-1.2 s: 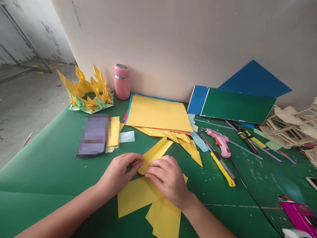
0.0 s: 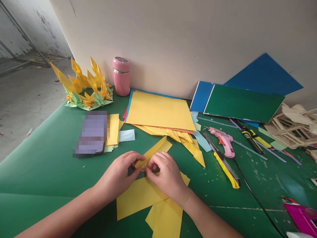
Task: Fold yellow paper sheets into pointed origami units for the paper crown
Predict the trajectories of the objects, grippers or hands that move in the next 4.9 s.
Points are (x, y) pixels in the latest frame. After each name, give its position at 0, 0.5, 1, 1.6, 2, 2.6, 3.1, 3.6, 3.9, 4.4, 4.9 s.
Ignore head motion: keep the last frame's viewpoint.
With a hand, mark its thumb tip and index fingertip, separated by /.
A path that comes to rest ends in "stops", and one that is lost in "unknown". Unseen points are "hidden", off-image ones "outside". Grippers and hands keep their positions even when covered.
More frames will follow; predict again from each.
folded yellow paper strip: (154, 153) (154, 152) (154, 153) (155, 152) (155, 152) (153, 163) (158, 172) (164, 178) (165, 178) (164, 180) (164, 181)
left hand: (139, 165)/(144, 162) (139, 166)/(144, 162) (137, 165)/(144, 162) (138, 165)/(144, 162) (136, 166)/(143, 162) (138, 165)/(145, 165) (133, 167)/(147, 169) (135, 166)/(148, 168) stops
right hand: (149, 166)/(153, 172) (147, 166)/(149, 171) (147, 170)/(143, 172) (147, 170)/(142, 171) (148, 173)/(140, 171) (157, 164)/(151, 166) (159, 161)/(153, 161) (151, 155)/(147, 153) (152, 153)/(147, 156) (153, 156)/(146, 157) (153, 157)/(146, 159)

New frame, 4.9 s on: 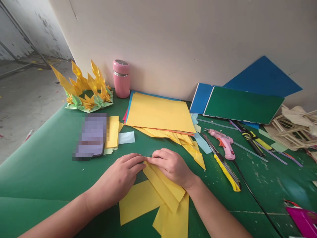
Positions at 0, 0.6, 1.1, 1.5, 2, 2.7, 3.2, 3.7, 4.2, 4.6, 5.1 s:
left hand: (135, 168)/(146, 168) (134, 169)/(148, 167) stops
right hand: (153, 160)/(146, 161) (154, 160)/(145, 164) (158, 160)/(152, 165) (155, 160)/(149, 160) (157, 159)/(154, 164) (152, 161)/(154, 161) (152, 161)/(153, 163) (153, 162)/(148, 167) (153, 163)/(150, 169) stops

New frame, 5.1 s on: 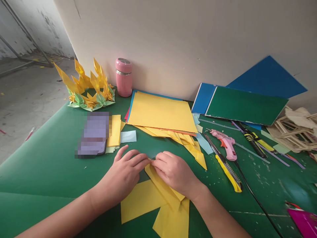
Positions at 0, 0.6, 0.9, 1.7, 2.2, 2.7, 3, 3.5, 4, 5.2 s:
folded yellow paper strip: (164, 186) (166, 185) (167, 185) (165, 186) (165, 186) (167, 183) (164, 177) (160, 152) (159, 151) (158, 150)
left hand: (136, 166)/(151, 164) (135, 167)/(150, 166) (135, 167)/(149, 168) (135, 167)/(148, 169) (134, 167)/(150, 166) (135, 168)/(150, 166) (138, 165)/(146, 166) (145, 166)/(144, 168) (143, 165)/(147, 170) (144, 162)/(149, 165)
right hand: (155, 163)/(152, 168) (164, 167)/(167, 176) (155, 171)/(155, 167) (154, 164)/(157, 172) (154, 165)/(155, 171) (162, 168)/(172, 177) (166, 163)/(169, 169) (149, 172)/(147, 170) (151, 166)/(151, 172) (151, 164)/(153, 169)

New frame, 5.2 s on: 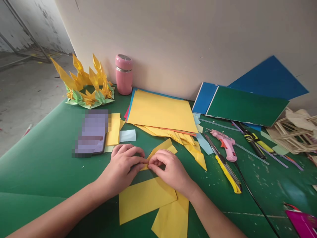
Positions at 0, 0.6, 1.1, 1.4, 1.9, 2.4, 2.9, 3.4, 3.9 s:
folded yellow paper strip: (158, 149) (158, 149) (159, 149) (156, 156) (156, 153) (155, 154) (155, 153) (154, 161) (158, 167)
left hand: (143, 162)/(148, 164) (144, 164)/(148, 165) (146, 164)/(146, 166) (146, 164)/(147, 166) (145, 166)/(147, 167) (147, 174)/(149, 174) (147, 171)/(149, 174) (147, 177)/(151, 177) (151, 180)/(154, 181)
right hand: (151, 164)/(152, 169) (151, 163)/(152, 169) (151, 163)/(152, 167) (156, 161)/(160, 165) (158, 160)/(153, 163) (153, 173)/(150, 174) (154, 172)/(150, 174) (162, 160)/(157, 164) (163, 150)/(160, 142)

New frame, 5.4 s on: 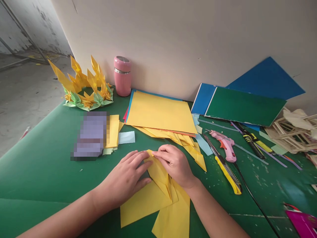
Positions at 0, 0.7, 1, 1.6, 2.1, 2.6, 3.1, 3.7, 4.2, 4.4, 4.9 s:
folded yellow paper strip: (159, 173) (159, 174) (159, 174) (161, 172) (161, 172) (162, 172) (153, 167) (153, 160) (153, 157) stops
left hand: (150, 177)/(152, 165) (152, 178)/(151, 165) (152, 179)/(152, 164) (151, 178)/(153, 165) (151, 179)/(153, 165) (157, 185)/(156, 160) (138, 164)/(146, 168) (134, 166)/(147, 169) (136, 165)/(144, 175) (142, 168)/(146, 172) (146, 167)/(147, 171)
right hand: (157, 153)/(150, 155) (157, 154)/(150, 156) (162, 155)/(152, 157) (164, 157)/(151, 158) (164, 158)/(151, 157) (167, 154)/(154, 156) (148, 176)/(148, 170) (155, 171)/(152, 174) (153, 167)/(154, 173) stops

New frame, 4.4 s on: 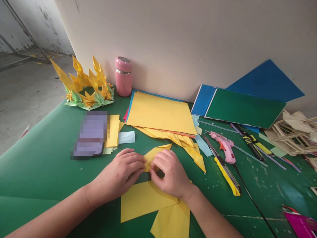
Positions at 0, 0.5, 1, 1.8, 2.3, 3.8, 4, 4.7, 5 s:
left hand: (141, 167)/(146, 172) (146, 166)/(147, 171) (145, 171)/(146, 176) (148, 168)/(145, 174) (146, 166)/(146, 172) stops
right hand: (153, 167)/(155, 174) (152, 166)/(156, 174) (151, 170)/(150, 173) (152, 175)/(151, 173) (153, 168)/(152, 171) (151, 162)/(152, 168) stops

